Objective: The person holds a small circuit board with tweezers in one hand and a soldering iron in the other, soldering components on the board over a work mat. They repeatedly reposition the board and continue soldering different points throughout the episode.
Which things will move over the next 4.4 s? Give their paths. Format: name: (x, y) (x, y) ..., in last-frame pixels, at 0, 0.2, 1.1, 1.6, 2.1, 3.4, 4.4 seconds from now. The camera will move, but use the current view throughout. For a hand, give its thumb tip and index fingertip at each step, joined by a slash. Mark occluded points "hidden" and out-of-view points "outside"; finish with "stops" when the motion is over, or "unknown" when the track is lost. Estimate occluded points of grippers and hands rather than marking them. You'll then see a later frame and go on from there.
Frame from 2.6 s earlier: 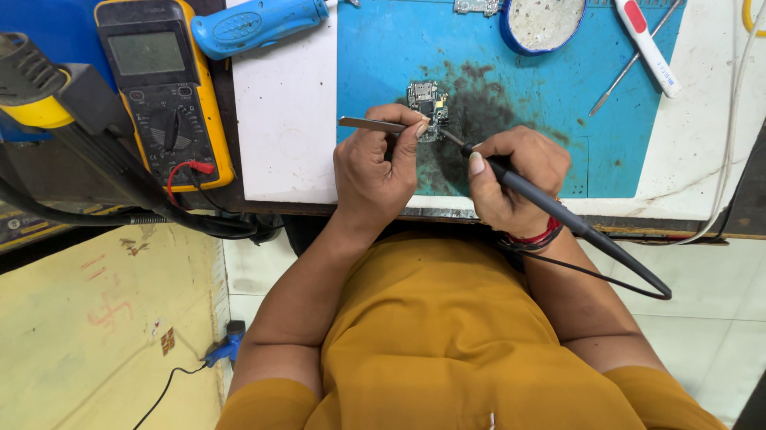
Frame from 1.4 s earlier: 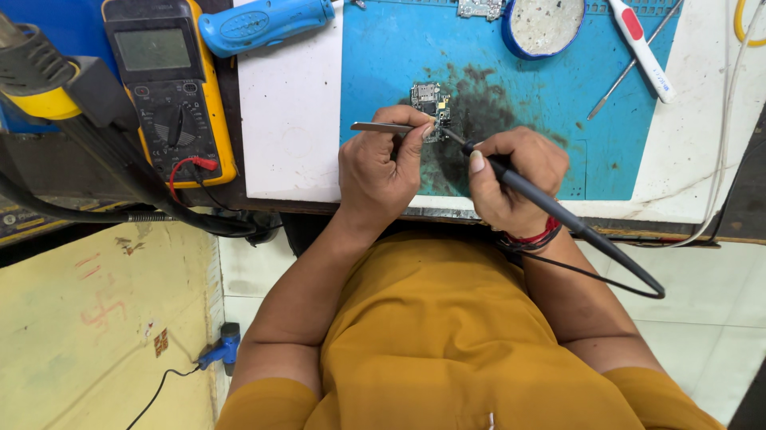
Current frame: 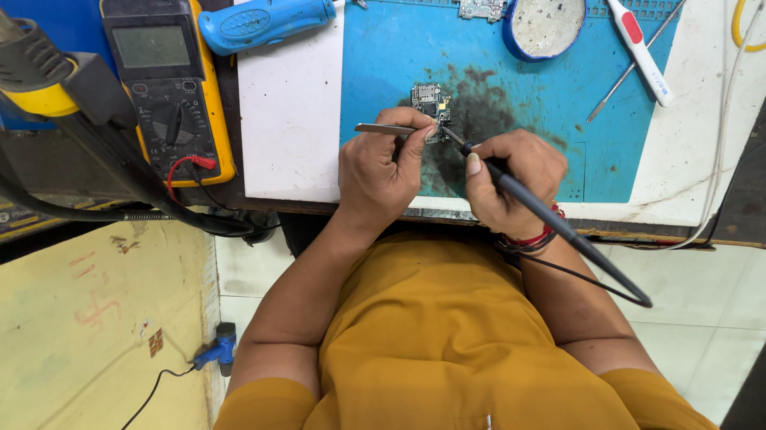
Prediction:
metal tweezers: (395, 129) (394, 128) (383, 125) (388, 127) (389, 128) (389, 128) (378, 125)

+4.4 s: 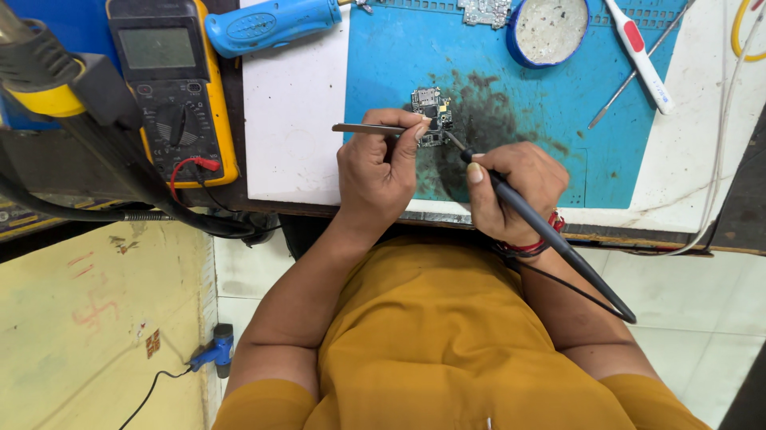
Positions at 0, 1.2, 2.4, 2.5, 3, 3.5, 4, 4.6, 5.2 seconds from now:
dark gray soldering iron: (524, 210) (525, 209) (527, 207) (529, 208) (527, 208) (527, 208) (466, 165) (499, 168) (530, 213)
right hand: (473, 159)/(482, 162) (475, 160)/(484, 165) (474, 161)/(485, 164) (475, 161)/(486, 164) (473, 161)/(484, 163) (475, 160)/(485, 164) (450, 157)/(448, 108) (470, 137)/(499, 111) (472, 164)/(482, 163)

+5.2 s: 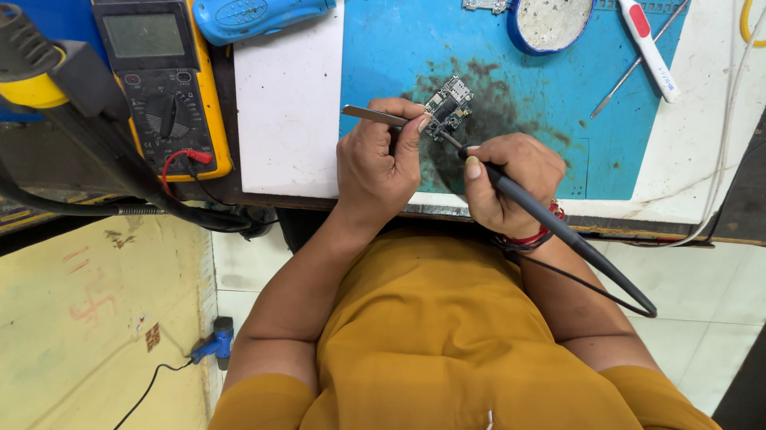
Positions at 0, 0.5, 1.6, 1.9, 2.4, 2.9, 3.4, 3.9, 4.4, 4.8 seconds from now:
dark gray soldering iron: (530, 204) (525, 205) (525, 203) (530, 203) (528, 200) (525, 201) (519, 200) (518, 199) stops

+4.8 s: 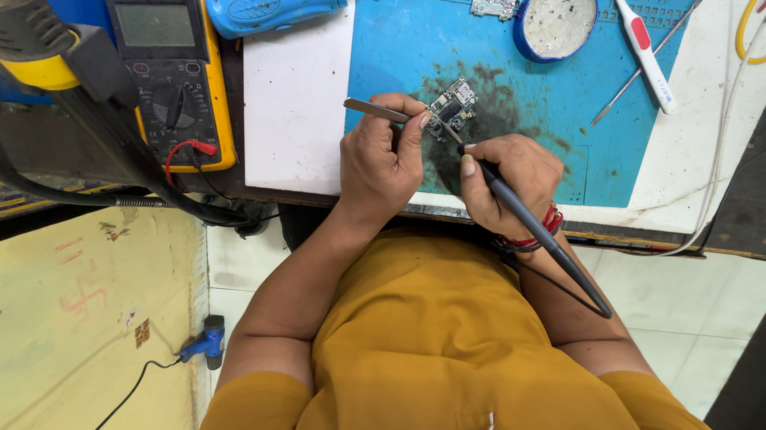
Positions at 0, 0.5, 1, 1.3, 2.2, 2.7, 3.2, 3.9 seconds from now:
dark gray soldering iron: (512, 202) (511, 202) (511, 202) (510, 202) (519, 189) (543, 203) (537, 204) (532, 204)
right hand: (469, 155)/(476, 152) (468, 155)/(475, 152) (468, 155)/(475, 152) (469, 156)/(475, 152) (471, 150)/(491, 137) (488, 153)/(495, 163) (481, 153)/(491, 164) (478, 154)/(487, 162)

